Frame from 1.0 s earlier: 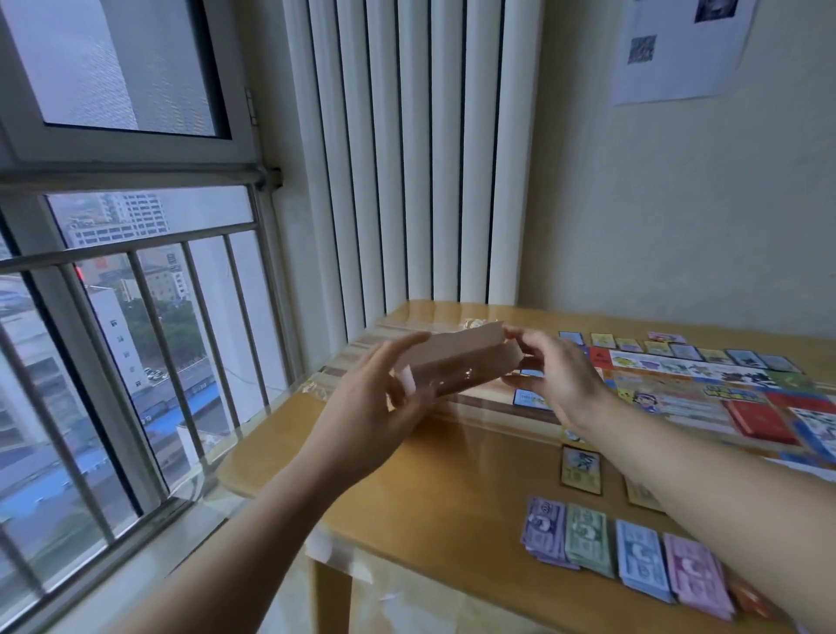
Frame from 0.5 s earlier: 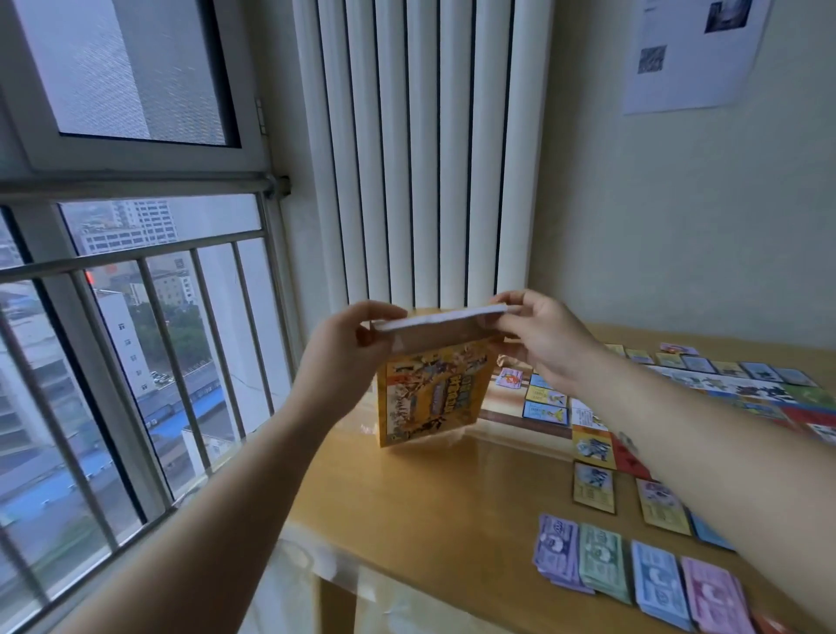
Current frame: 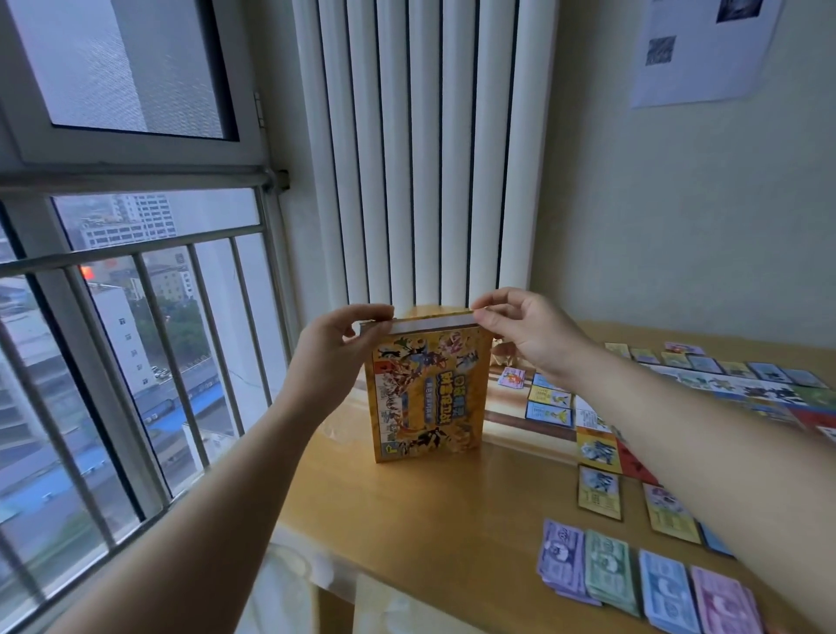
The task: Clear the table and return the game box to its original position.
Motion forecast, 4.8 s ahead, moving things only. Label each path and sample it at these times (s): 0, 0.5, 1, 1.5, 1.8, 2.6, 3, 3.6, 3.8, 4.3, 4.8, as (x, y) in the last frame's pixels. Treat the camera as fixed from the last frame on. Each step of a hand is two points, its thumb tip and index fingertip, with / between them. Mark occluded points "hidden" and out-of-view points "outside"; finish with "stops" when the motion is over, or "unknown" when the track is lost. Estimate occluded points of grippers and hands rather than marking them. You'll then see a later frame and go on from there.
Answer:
yellow game box: (428, 388) (427, 384) (427, 387) (425, 385) (437, 256) (452, 293) (451, 302) (450, 314) stops
crumpled beige tissues: hidden hidden hidden hidden (495, 346) (495, 346) (495, 346) (507, 351) (491, 340) (476, 303) (446, 303)
clear plastic wrapper: (342, 429) (342, 429) (342, 429) (342, 429) (342, 429) (342, 429) (342, 429) (342, 429) (342, 429) (429, 344) (363, 277)
left hand: (382, 318)/(392, 303) (384, 314)/(398, 314) (389, 324)/(397, 323) (387, 342)/(388, 299) (418, 262)/(412, 214) (429, 323)/(432, 296) (433, 359)/(429, 352) (433, 358)/(429, 349) (433, 358)/(428, 350) (418, 335)/(409, 335) (383, 245)/(384, 248)
right hand: (473, 313)/(471, 310) (470, 313)/(465, 308) (468, 328)/(466, 322) (467, 327)/(454, 301) (464, 218)/(468, 231) (477, 291)/(480, 288) unknown

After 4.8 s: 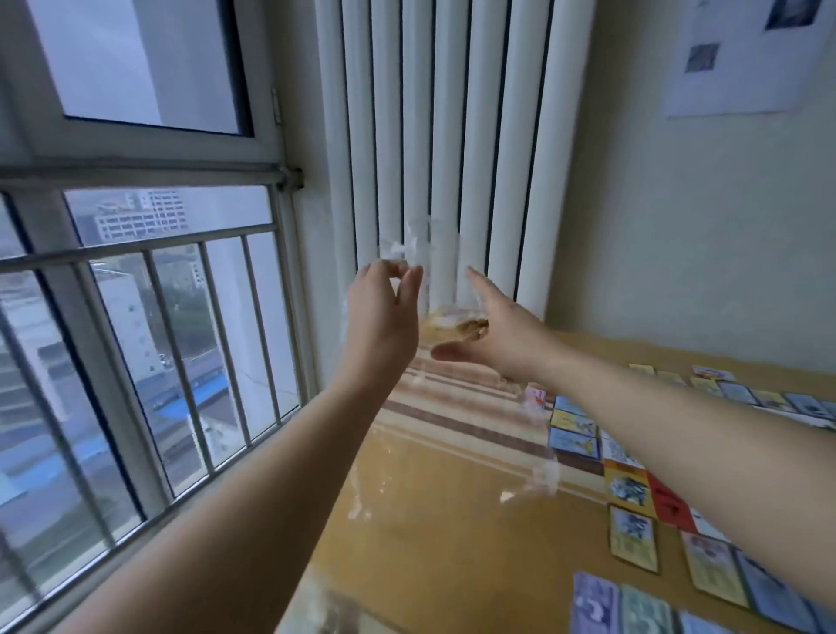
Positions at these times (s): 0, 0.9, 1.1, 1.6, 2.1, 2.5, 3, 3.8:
crumpled beige tissues: (478, 329) (415, 551) (425, 561) (387, 533) (372, 590) (317, 580) outside hidden
clear plastic wrapper: (444, 366) (364, 569) (363, 572) (361, 593) (325, 609) outside outside outside
left hand: (412, 262)/(412, 265) (392, 512)/(393, 481) (407, 619)/(391, 510) (356, 619)/(399, 563) (326, 577)/(352, 589) (277, 585)/(308, 530) outside outside
right hand: (421, 349)/(462, 258) (385, 495)/(377, 500) (395, 510)/(392, 488) (370, 524)/(367, 504) (320, 631)/(341, 527) (283, 572)/(285, 541) outside outside

